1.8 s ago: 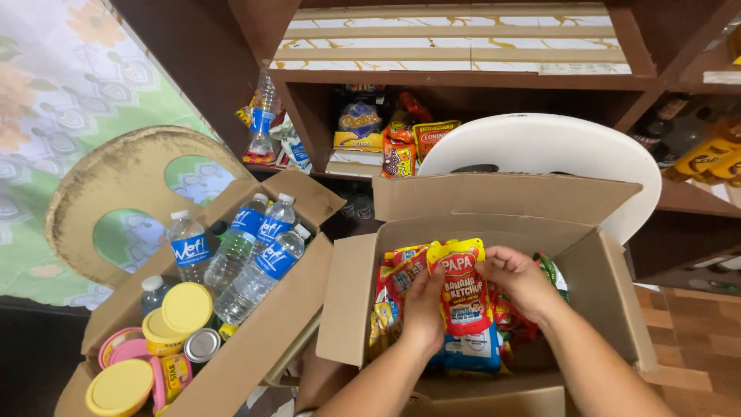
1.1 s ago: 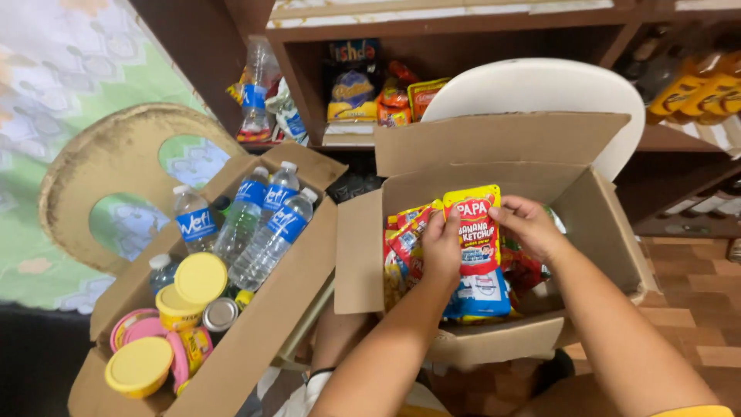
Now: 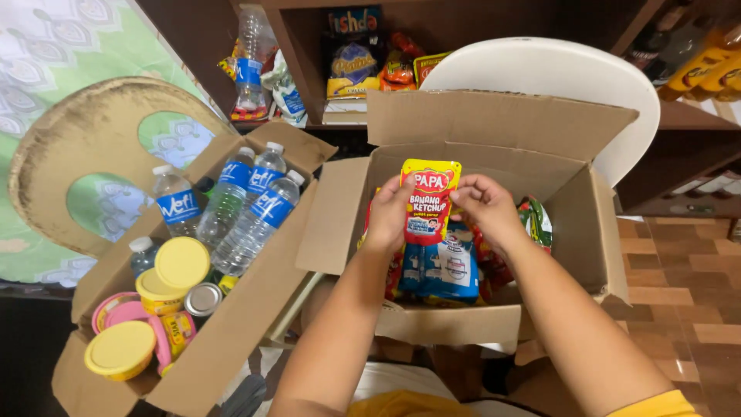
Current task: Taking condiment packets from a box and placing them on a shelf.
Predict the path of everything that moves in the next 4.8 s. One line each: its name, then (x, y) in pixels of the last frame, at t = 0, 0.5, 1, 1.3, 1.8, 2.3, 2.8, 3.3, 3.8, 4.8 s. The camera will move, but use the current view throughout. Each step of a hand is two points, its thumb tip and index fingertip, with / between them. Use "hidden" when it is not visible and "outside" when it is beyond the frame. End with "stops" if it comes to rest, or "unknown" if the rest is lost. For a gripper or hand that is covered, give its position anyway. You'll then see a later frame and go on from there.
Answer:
red and yellow Papa banana ketchup pouch: (427, 202) (426, 200) (424, 201) (423, 203) (428, 208) (435, 203) (437, 205) (437, 189) (411, 192) (430, 190)
left hand: (409, 176)/(421, 173) (407, 178)/(417, 174) (405, 177)/(413, 171) (399, 178)/(405, 172) (408, 183)/(412, 177) (414, 186)/(416, 180) (414, 182)/(417, 175) (458, 226)/(429, 168) (434, 211)/(424, 165) (407, 160)/(424, 161)
right hand: (455, 196)/(453, 189) (452, 188)/(450, 183) (451, 189)/(449, 182) (448, 187)/(446, 183) (449, 184)/(446, 181) (458, 182)/(459, 181) (463, 183)/(463, 181) (444, 180)/(450, 176) (423, 239)/(429, 192) (454, 172)/(456, 164)

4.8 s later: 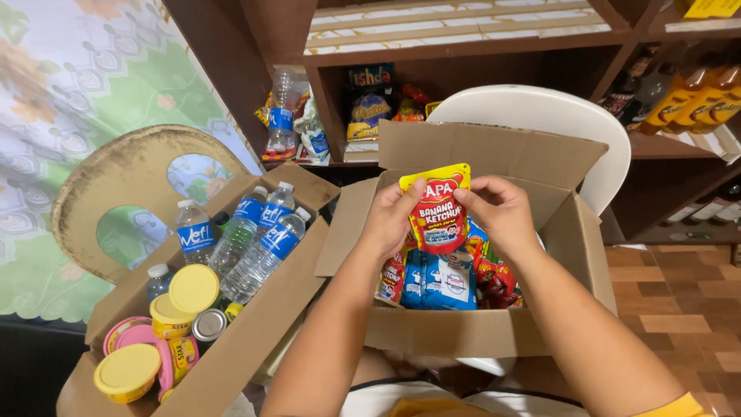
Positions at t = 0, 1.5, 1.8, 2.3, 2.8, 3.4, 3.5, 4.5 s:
red and yellow Papa banana ketchup pouch: (439, 210) outside outside outside outside outside outside outside
left hand: (418, 183)/(433, 184) outside outside outside outside outside outside outside
right hand: (460, 194)/(461, 187) outside outside outside outside outside outside outside

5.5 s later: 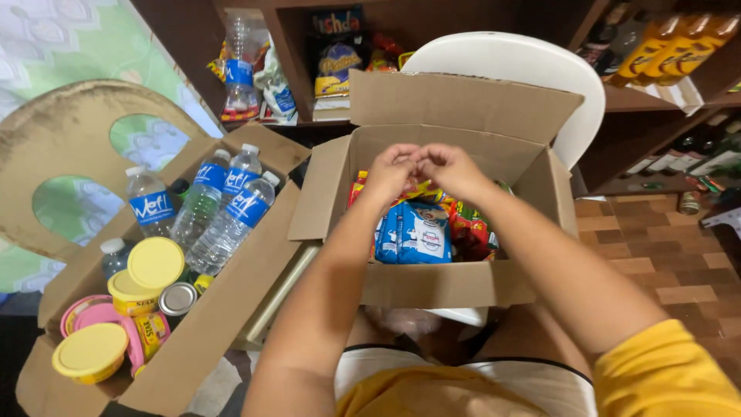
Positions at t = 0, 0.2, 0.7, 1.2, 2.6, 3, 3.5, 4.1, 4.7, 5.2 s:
red and yellow Papa banana ketchup pouch: hidden (398, 185) (403, 183) (442, 178) (437, 198) (440, 196) (436, 197) (437, 193) (442, 189) (443, 184)
left hand: (415, 160)/(419, 149) (397, 187)/(392, 177) (389, 178)/(381, 164) (426, 170)/(417, 154) (427, 198)/(425, 187) (431, 194)/(437, 184) (426, 194)/(425, 186) (427, 189)/(418, 183) (434, 190)/(437, 185) (428, 194)/(432, 183)
right hand: (420, 163)/(412, 162) (409, 191)/(407, 186) (397, 201)/(396, 198) (476, 156)/(482, 139) (450, 193)/(452, 187) (436, 197)/(445, 186) (449, 197)/(450, 189) (451, 199)/(444, 195) (446, 192)/(445, 184) (446, 192)/(457, 186)

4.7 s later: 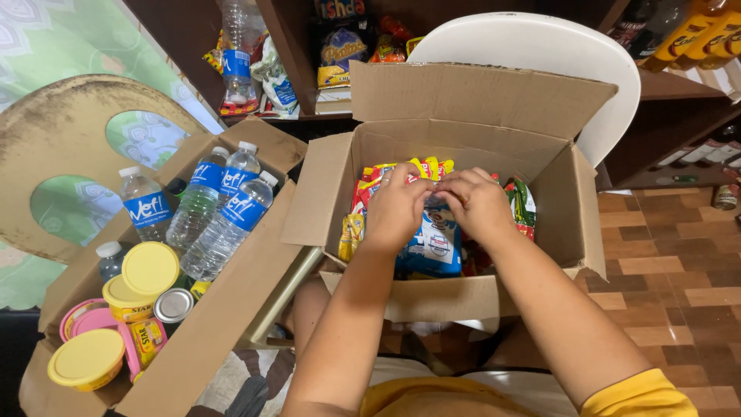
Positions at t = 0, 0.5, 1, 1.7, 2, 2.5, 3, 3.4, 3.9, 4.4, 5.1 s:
red and yellow Papa banana ketchup pouch: (435, 192) (437, 187) (439, 179) (426, 175) (435, 181) (440, 188) (440, 192) (432, 184) (431, 183) (439, 145) outside
left hand: (427, 194)/(430, 188) (421, 198)/(425, 186) (408, 176)/(395, 167) (408, 172)/(408, 156) (412, 170)/(418, 166) (416, 174)/(416, 170) (414, 173)/(415, 167) (410, 169)/(412, 161) (399, 160)/(401, 148) (402, 159)/(402, 154) outside
right hand: (440, 196)/(440, 187) (440, 196)/(452, 189) (460, 180)/(460, 176) (452, 179)/(462, 172) (460, 170)/(456, 172) (469, 166)/(466, 164) (465, 167)/(463, 166) (465, 162)/(460, 158) (459, 175)/(456, 169) (479, 130)/(472, 125) outside

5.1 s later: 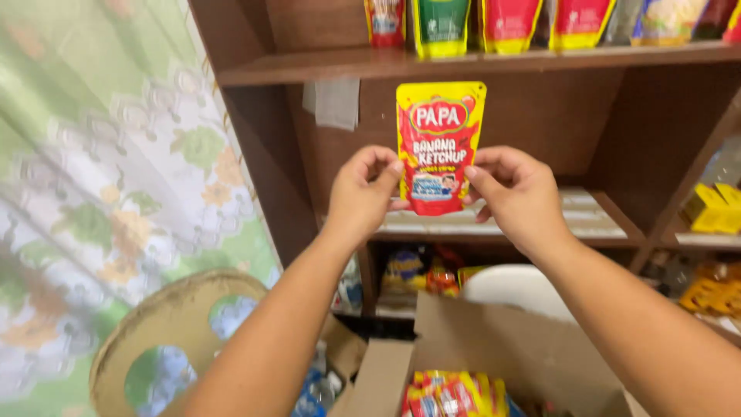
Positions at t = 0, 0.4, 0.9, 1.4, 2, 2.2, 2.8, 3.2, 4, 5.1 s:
red and yellow Papa banana ketchup pouch: (439, 148) outside outside outside outside outside outside outside hidden hidden
red and yellow Papa banana ketchup pouch: (438, 400) (438, 400) (438, 400) (438, 400) (438, 400) (438, 400) (438, 400) (438, 400) (438, 400) (463, 394)
left hand: (399, 163)/(401, 164) (329, 8)/(329, 14) (344, 20)/(339, 21) (350, 34)/(349, 19) (347, 32)/(351, 19) (346, 32)/(351, 19) (335, 25)/outside (339, 25)/outside (504, 320)/(510, 292) (436, 403)/(423, 395)
right hand: (471, 169)/(469, 162) (374, 28)/(388, 1) (348, 25)/(367, 11) (346, 29)/(362, 18) (347, 26)/(357, 18) (348, 28)/(357, 18) (352, 21)/outside (383, 63)/(371, 41) (529, 316)/(520, 305) (504, 402)/(498, 392)

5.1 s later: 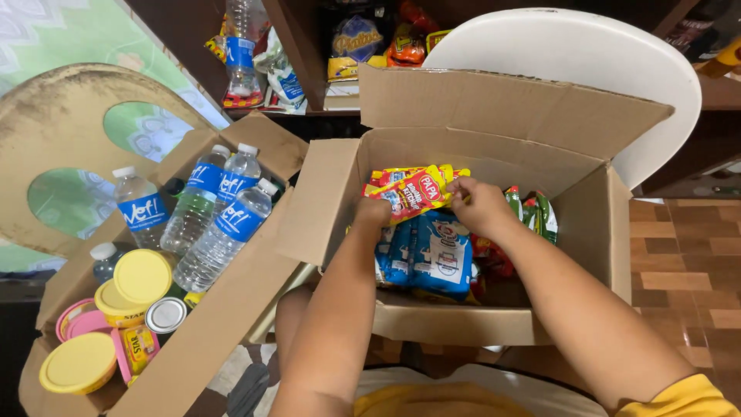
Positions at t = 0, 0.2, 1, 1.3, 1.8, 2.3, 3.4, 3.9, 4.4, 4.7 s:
red and yellow Papa banana ketchup pouch: (413, 193) (420, 184) (442, 167) (455, 168) (446, 193) (440, 200) (433, 198) (444, 195) (441, 197) (443, 189)
left hand: (386, 204)/(373, 198) (391, 185)/(387, 177) (392, 161)/(398, 159) (401, 166)/(406, 161) (440, 200)/(443, 194) (436, 203)/(431, 191) (421, 187)/(424, 177) (441, 207)/(440, 188) (431, 193)/(428, 182) (450, 196)/(443, 160)
right hand: (456, 198)/(452, 189) (459, 188)/(455, 182) (478, 164)/(475, 158) (496, 150)/(493, 152) (453, 188)/(451, 186) (454, 195)/(457, 192) (446, 202)/(451, 192) (455, 196)/(455, 188) (449, 199)/(460, 192) (456, 188)/(466, 184)

